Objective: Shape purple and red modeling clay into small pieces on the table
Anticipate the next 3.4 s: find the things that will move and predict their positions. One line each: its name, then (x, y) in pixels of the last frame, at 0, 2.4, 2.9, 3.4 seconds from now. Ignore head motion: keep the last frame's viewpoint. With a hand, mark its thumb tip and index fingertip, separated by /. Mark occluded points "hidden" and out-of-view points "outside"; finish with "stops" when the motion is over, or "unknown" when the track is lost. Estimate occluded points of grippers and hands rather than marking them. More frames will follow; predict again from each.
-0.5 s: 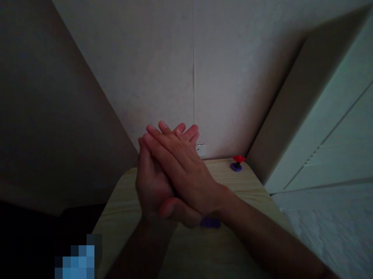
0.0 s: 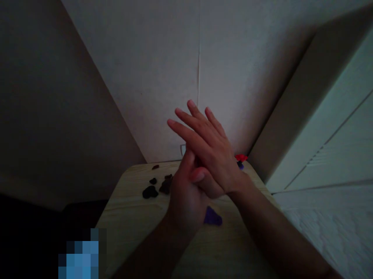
left hand: (193, 142)/(208, 131) (187, 180)/(173, 127) (168, 140)/(203, 131) (171, 199)/(160, 128)
right hand: (191, 191)/(167, 127) (145, 234)/(138, 148) (168, 171)/(160, 137) (143, 224)/(139, 147)

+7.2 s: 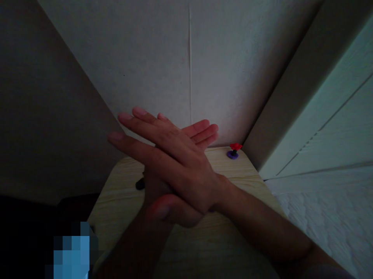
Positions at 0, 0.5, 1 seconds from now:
left hand: (136, 196)/(140, 118) (135, 125)/(181, 103) (150, 115)/(181, 105)
right hand: (123, 217)/(117, 139) (154, 155)/(145, 113) (101, 253)/(86, 152)

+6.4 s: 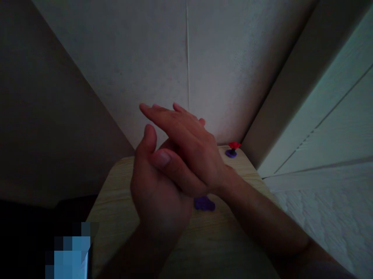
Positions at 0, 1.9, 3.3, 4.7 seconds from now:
small red clay lump: hidden hidden (201, 127) (164, 119)
left hand: (149, 125)/(190, 122) (84, 125)/(158, 114) (181, 124)/(196, 121) (168, 121)/(160, 108)
right hand: (154, 157)/(139, 114) (148, 174)/(137, 149) (194, 134)/(176, 123) (166, 132)/(153, 104)

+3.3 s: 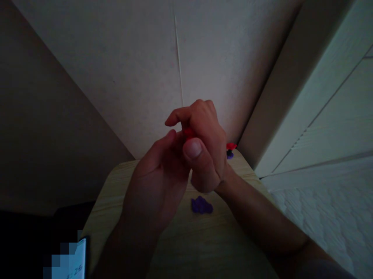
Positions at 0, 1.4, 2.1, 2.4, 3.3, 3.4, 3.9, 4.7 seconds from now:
small red clay lump: (188, 134) (153, 126) (158, 133) (156, 135) (161, 132) (161, 131) (162, 132) (157, 131)
left hand: (173, 130)/(185, 127) (158, 128)/(148, 116) (157, 130)/(160, 122) (155, 130)/(158, 122) (170, 132)/(171, 122) (173, 132)/(172, 122) (175, 133)/(177, 124) (170, 131)/(167, 119)
right hand: (179, 142)/(165, 131) (156, 139)/(142, 113) (156, 143)/(146, 126) (153, 144)/(142, 123) (165, 139)/(155, 137) (166, 138)/(155, 136) (165, 137)/(155, 133) (160, 137)/(146, 129)

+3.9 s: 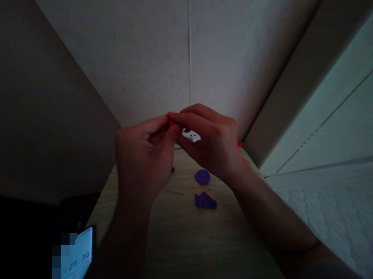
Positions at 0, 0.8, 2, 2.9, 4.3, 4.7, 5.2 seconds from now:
left hand: (187, 125)/(190, 115) (182, 122)/(181, 109) (179, 121)/(183, 106) (177, 121)/(182, 108) (180, 120)/(188, 106) (181, 120)/(188, 105) (178, 121)/(185, 106)
right hand: (176, 129)/(166, 124) (172, 128)/(158, 119) (171, 129)/(156, 116) (171, 130)/(156, 117) (171, 128)/(157, 113) (171, 128)/(158, 113) (172, 130)/(159, 116)

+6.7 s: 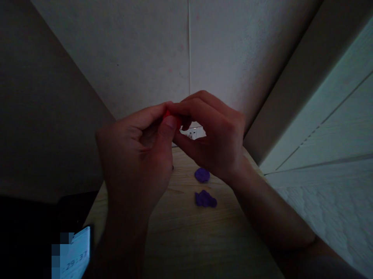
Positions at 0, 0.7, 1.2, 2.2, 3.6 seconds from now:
left hand: (178, 121)/(188, 100) (177, 118)/(178, 98) (182, 114)/(183, 101) (178, 115)/(188, 104) (175, 118)/(193, 104)
right hand: (170, 121)/(161, 117) (175, 119)/(161, 115) (177, 114)/(164, 112) (172, 120)/(163, 113) (172, 121)/(161, 115)

